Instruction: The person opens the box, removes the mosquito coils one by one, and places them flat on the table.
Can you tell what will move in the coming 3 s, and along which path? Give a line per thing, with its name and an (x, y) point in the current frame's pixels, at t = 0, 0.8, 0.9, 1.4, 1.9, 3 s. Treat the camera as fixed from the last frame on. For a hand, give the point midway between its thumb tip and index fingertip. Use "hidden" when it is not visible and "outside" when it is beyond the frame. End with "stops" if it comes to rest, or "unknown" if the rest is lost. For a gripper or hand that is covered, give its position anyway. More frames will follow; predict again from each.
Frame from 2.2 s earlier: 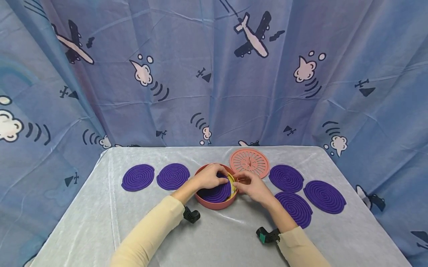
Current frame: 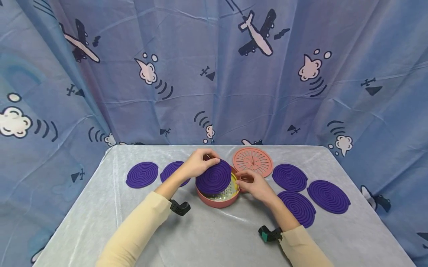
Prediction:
purple spiral mosquito coil: (214, 177) (187, 174) (183, 175) (170, 184) (155, 196) (151, 202)
left hand: (227, 160) (199, 156) (195, 157) (179, 164) (164, 176) (153, 181)

